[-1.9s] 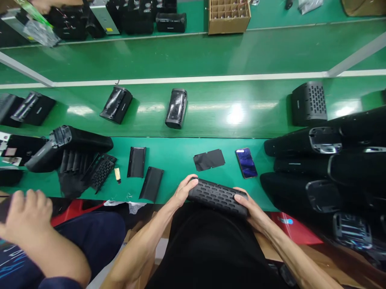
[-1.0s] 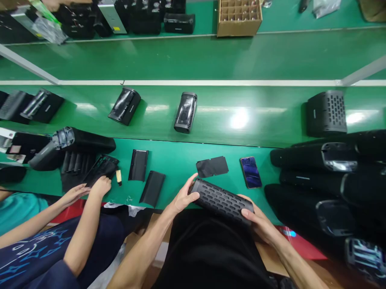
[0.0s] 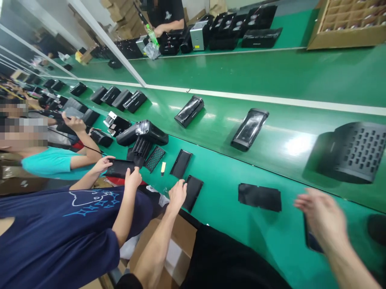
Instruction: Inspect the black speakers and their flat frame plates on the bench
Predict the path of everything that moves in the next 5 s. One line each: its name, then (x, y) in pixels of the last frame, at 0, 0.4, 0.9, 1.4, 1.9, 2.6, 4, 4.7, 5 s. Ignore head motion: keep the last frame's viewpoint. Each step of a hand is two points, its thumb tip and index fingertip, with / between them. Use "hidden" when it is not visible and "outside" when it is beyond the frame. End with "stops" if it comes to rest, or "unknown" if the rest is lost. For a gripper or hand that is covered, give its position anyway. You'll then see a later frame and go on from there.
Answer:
black curved frame plate: (192, 193) (229, 198) (272, 223) (273, 228) (271, 234) (264, 233) (262, 230) stops
left hand: (187, 184)/(186, 183) (217, 192)/(213, 196) unknown

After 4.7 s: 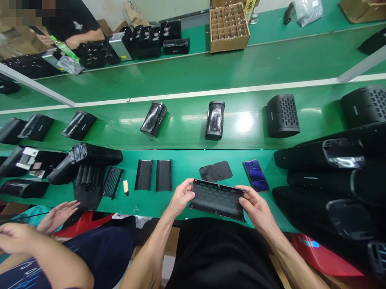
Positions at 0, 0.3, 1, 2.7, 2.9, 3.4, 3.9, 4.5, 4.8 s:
black speaker body: (215, 120) (215, 120) (215, 120) hidden (224, 196) (193, 207) (195, 204) (203, 187) (217, 197)
black curved frame plate: (218, 200) (218, 198) (218, 197) (187, 184) (198, 185) (198, 190) hidden hidden hidden
left hand: (195, 193)/(197, 183) (196, 190)/(199, 182) (196, 188)/(201, 181) (170, 172)/(197, 167) (186, 180)/(207, 174) (199, 189)/(205, 169) (205, 186)/(209, 168) (205, 174)/(204, 165) (193, 176)/(195, 160)
right hand: (237, 197)/(235, 188) (237, 196)/(235, 186) (243, 186)/(234, 185) unknown

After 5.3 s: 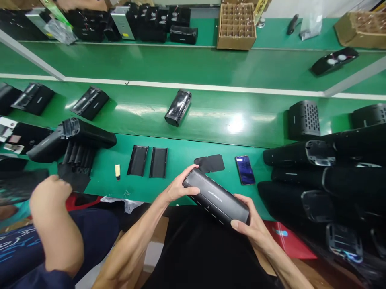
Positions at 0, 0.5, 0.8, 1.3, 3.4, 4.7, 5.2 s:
black speaker body: (216, 199) (213, 198) (213, 198) (225, 177) (216, 202) (219, 198) (236, 128)
black curved frame plate: hidden hidden hidden hidden (216, 198) (221, 194) (241, 128)
left hand: (199, 192)/(198, 167) (196, 190)/(193, 170) (195, 190)/(192, 170) (196, 178)/(210, 177) unknown
right hand: (235, 220)/(235, 197) (230, 216)/(234, 196) (231, 213)/(233, 194) (214, 201)/(226, 166) (236, 199)/(233, 190) (238, 193)/(232, 198) (246, 137)/(241, 139)

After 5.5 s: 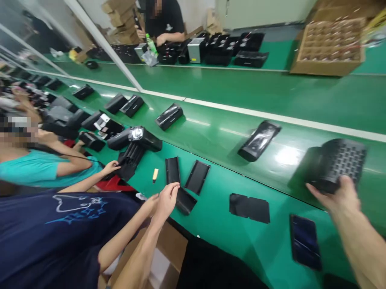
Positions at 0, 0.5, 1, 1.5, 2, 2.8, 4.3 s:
black speaker body: (325, 176) (353, 170) stops
black curved frame plate: (336, 178) (365, 171) stops
black curved frame plate: (185, 201) (186, 205) (207, 213) (251, 245) (260, 257) (266, 251) (267, 245)
left hand: (177, 186)/(180, 183) (187, 195)/(187, 198) (199, 204)/(198, 203) (218, 215)/(218, 227) (230, 222)/(227, 226) (232, 219)/(230, 223) (235, 225)/(235, 219)

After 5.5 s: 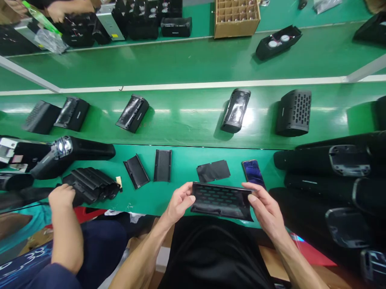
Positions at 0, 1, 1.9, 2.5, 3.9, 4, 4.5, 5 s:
black speaker body: (236, 111) (236, 111) (236, 111) (236, 111) (224, 101) (221, 110) (178, 190) (185, 209)
black curved frame plate: (221, 201) (220, 198) (218, 194) (216, 193) (178, 156) (177, 159) (186, 181) hidden
left hand: (195, 197)/(201, 184) (195, 195)/(201, 182) (197, 189)/(201, 180) (193, 184)/(200, 179) (161, 161)/(189, 150) (162, 161)/(187, 150) (180, 178)/(205, 160) (184, 187)/(211, 171)
right hand: (249, 195)/(243, 185) (245, 191)/(239, 184) (242, 189)/(235, 183) (242, 186)/(234, 183) (224, 107)/(231, 103) (226, 110)/(230, 108) (206, 177)/(215, 144) (207, 191)/(218, 155)

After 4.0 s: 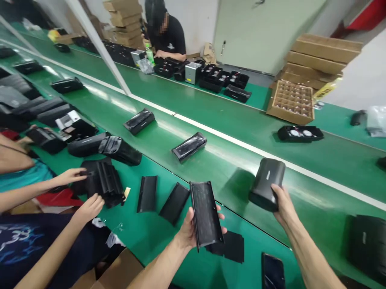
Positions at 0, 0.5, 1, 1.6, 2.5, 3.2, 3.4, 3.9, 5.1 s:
black speaker body: (267, 184) outside outside outside outside hidden hidden hidden outside
black curved frame plate: (206, 214) (211, 252) hidden hidden hidden hidden hidden hidden outside
left hand: (191, 208)/(218, 207) (210, 249)/(239, 236) (211, 265)/(242, 257) (219, 257)/(229, 238) outside/(214, 242) outside/(228, 270) outside/(215, 276) outside/(209, 274) (207, 288)/(207, 253)
right hand: (269, 184)/(270, 180) (240, 268)/(256, 225) outside/(256, 241) outside outside outside outside outside outside

